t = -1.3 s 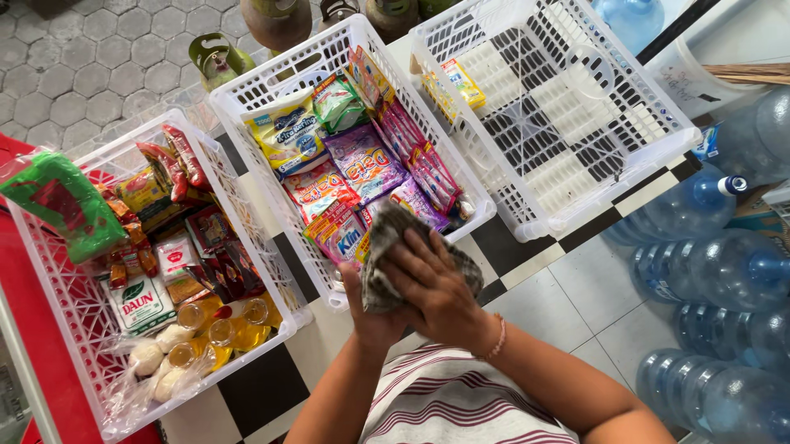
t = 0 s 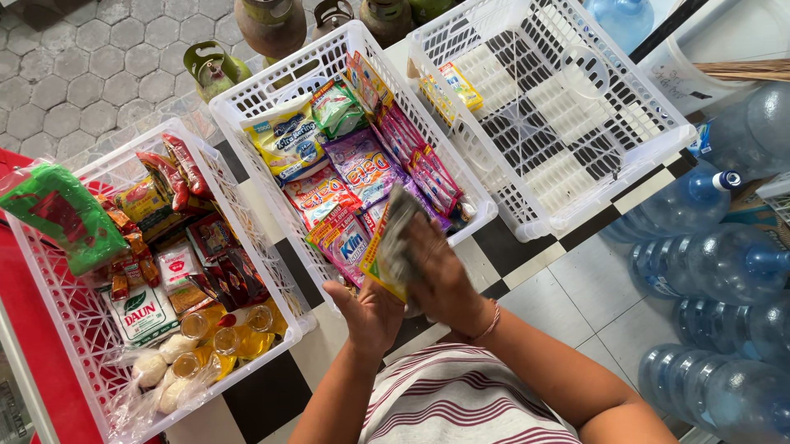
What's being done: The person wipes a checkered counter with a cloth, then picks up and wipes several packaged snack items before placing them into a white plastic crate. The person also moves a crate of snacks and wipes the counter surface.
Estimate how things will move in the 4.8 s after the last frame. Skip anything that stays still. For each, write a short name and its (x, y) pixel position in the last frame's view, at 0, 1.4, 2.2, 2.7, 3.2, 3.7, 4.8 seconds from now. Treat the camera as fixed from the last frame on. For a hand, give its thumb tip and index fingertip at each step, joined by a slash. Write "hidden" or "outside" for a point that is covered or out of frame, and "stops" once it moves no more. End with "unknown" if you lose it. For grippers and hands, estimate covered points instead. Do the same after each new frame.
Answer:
gray striped cloth: (401, 241) (412, 278) (406, 249) (407, 237) (452, 243) (452, 254) (398, 240)
yellow Klin detergent pouch: (380, 261) (381, 244) (377, 248) (388, 272) (391, 262) (416, 229) (386, 277)
left hand: (325, 286)/(395, 242) (340, 254)/(365, 227) (347, 271)/(390, 238) (344, 281)/(404, 244) (360, 266)/(382, 243) (367, 254)/(363, 214) (361, 270)/(392, 240)
right hand: (407, 275)/(400, 238) (418, 308)/(402, 286) (413, 284)/(403, 256) (407, 274)/(401, 243) (465, 224)/(448, 217) (440, 266)/(447, 244) (402, 275)/(400, 233)

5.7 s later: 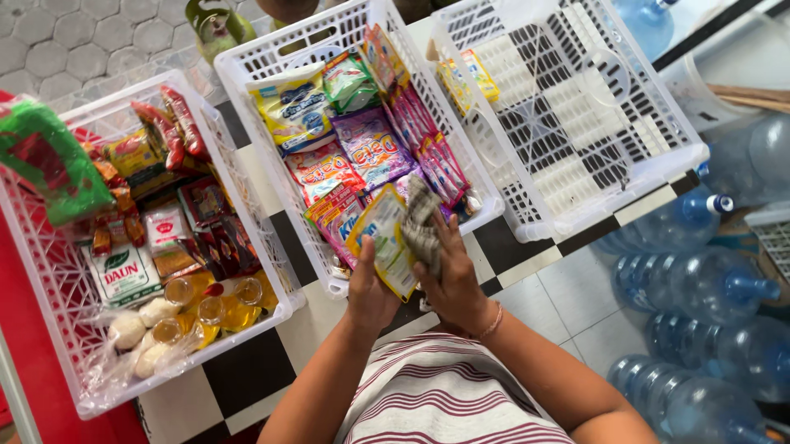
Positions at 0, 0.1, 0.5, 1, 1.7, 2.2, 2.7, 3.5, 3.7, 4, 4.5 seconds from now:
gray striped cloth: (422, 228) (409, 252) (409, 271) (417, 255) (436, 276) (445, 286) stops
yellow Klin detergent pouch: (385, 241) (374, 223) (372, 226) (365, 239) (361, 249) (409, 244) (484, 185) (480, 138) (505, 130) (488, 99) (452, 104)
left hand: (366, 241)/(399, 219) (370, 236)/(404, 216) (342, 224)/(384, 200) (332, 230)/(370, 207) (321, 241)/(358, 214) (387, 255)/(389, 213) (455, 228)/(429, 188) (464, 157)/(456, 143) (497, 180)/(485, 154) (481, 213)/(482, 181) (476, 228)/(481, 199)
right hand: (412, 270)/(416, 233) (406, 291)/(402, 259) (414, 300)/(408, 270) (425, 286)/(422, 261) (420, 328)/(406, 294) (421, 293)/(418, 237) (504, 197)/(488, 182) (528, 134)/(501, 125) (524, 120)/(508, 106) (488, 77)/(482, 69) (452, 86)/(460, 68)

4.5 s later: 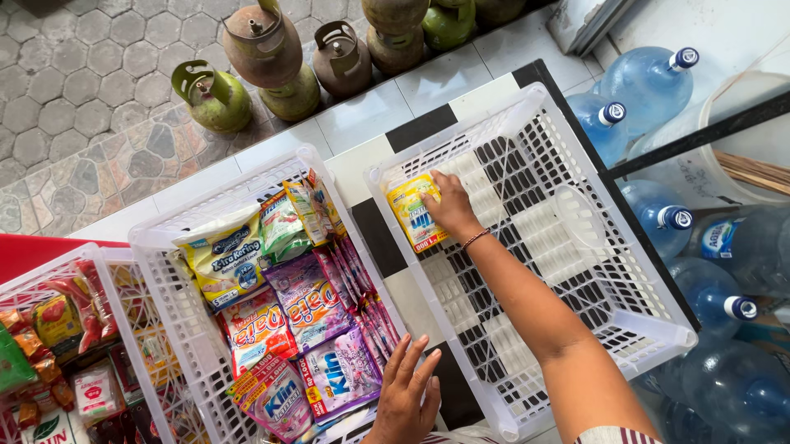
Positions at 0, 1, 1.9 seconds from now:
left hand: (434, 381)/(436, 355) (393, 380)/(388, 362) outside
right hand: (421, 192)/(432, 168) (477, 248)/(474, 220) (293, 366)/(281, 357)

